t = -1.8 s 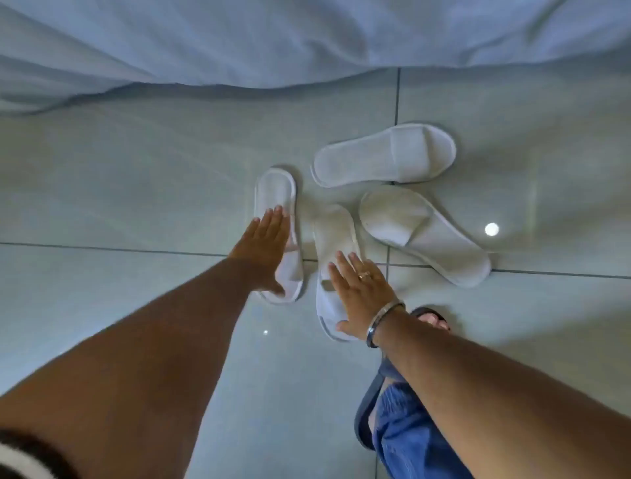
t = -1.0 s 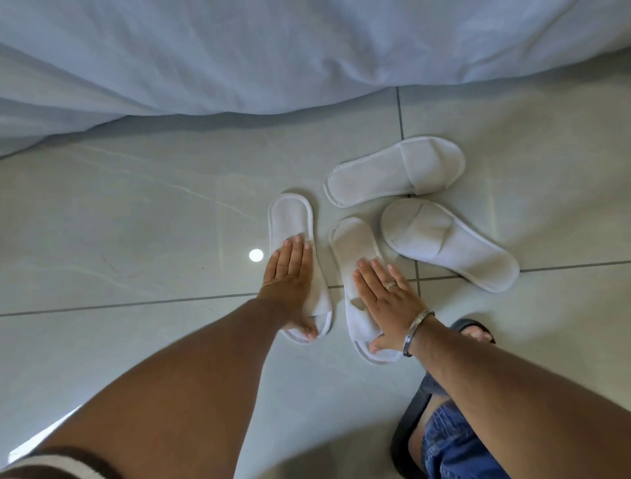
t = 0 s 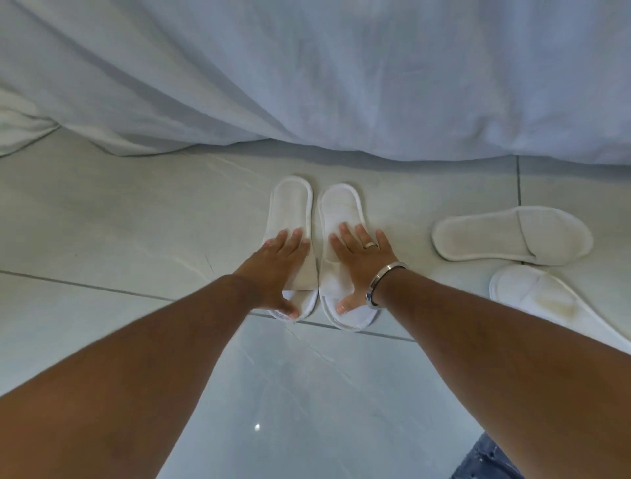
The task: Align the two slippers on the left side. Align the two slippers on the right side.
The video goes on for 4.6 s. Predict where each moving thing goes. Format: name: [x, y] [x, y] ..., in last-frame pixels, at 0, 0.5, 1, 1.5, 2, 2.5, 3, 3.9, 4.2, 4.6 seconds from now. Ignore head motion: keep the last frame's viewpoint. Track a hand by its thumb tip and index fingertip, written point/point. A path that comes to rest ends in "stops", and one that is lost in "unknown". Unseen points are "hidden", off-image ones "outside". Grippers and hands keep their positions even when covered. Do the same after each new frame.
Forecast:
white slipper: [347, 256] [350, 257] [350, 251] [351, 252] [348, 258] [344, 256] [349, 241] stops
white slipper: [513, 236] [513, 236] [513, 236] [513, 236] [513, 236] [513, 236] [513, 236] [513, 236] [507, 237] [565, 227]
white slipper: [564, 309] [564, 309] [564, 309] [564, 309] [564, 309] [564, 309] [564, 309] [564, 309] [561, 321] outside
left hand: [297, 313]/[307, 234] [285, 317]/[274, 242] [292, 304]/[280, 241] [288, 301]/[299, 244] [283, 316]/[295, 257] [282, 315]/[296, 255] [281, 312]/[298, 254] [488, 334]/[486, 283] [511, 273]/[501, 237] [582, 273]/[552, 243]
right hand: [336, 307]/[333, 229] [390, 333]/[381, 258] [345, 319]/[348, 261] [335, 319]/[348, 263] [330, 323]/[343, 266] [327, 317]/[339, 261] [329, 320]/[341, 265] [602, 396]/[628, 351] [595, 380]/[610, 352] outside

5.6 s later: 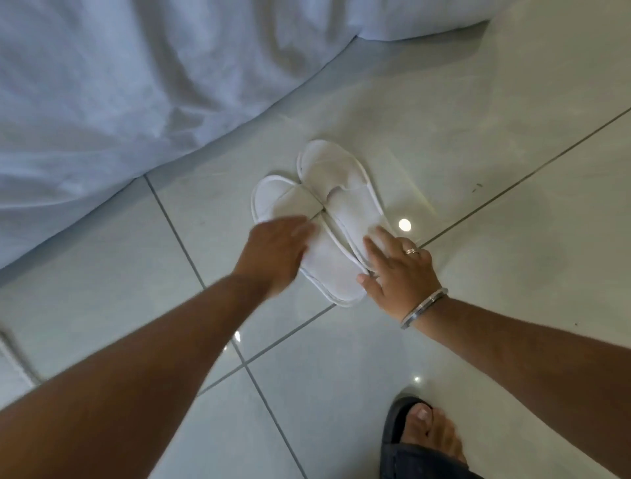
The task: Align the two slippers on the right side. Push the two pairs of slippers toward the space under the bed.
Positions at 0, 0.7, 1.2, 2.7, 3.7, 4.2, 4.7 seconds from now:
white slipper: [12, 367] [12, 367] [12, 367] [12, 367] [12, 367] [12, 367] [29, 405]
white slipper: [310, 240] [337, 246] [364, 218] [377, 196] [386, 184] [313, 218] hidden
white slipper: [349, 204] [342, 185] [293, 171] [329, 215] [341, 204] [284, 229] hidden
left hand: [301, 250]/[311, 231] [279, 220]/[282, 204] [300, 203]/[305, 178] [355, 262]/[342, 216] [372, 248]/[354, 203] [31, 424]/outside outside
right hand: [363, 280]/[369, 247] [363, 237]/[380, 202] [348, 248]/[367, 212] [382, 244]/[376, 201] [396, 232]/[386, 190] [143, 379]/[121, 324] outside

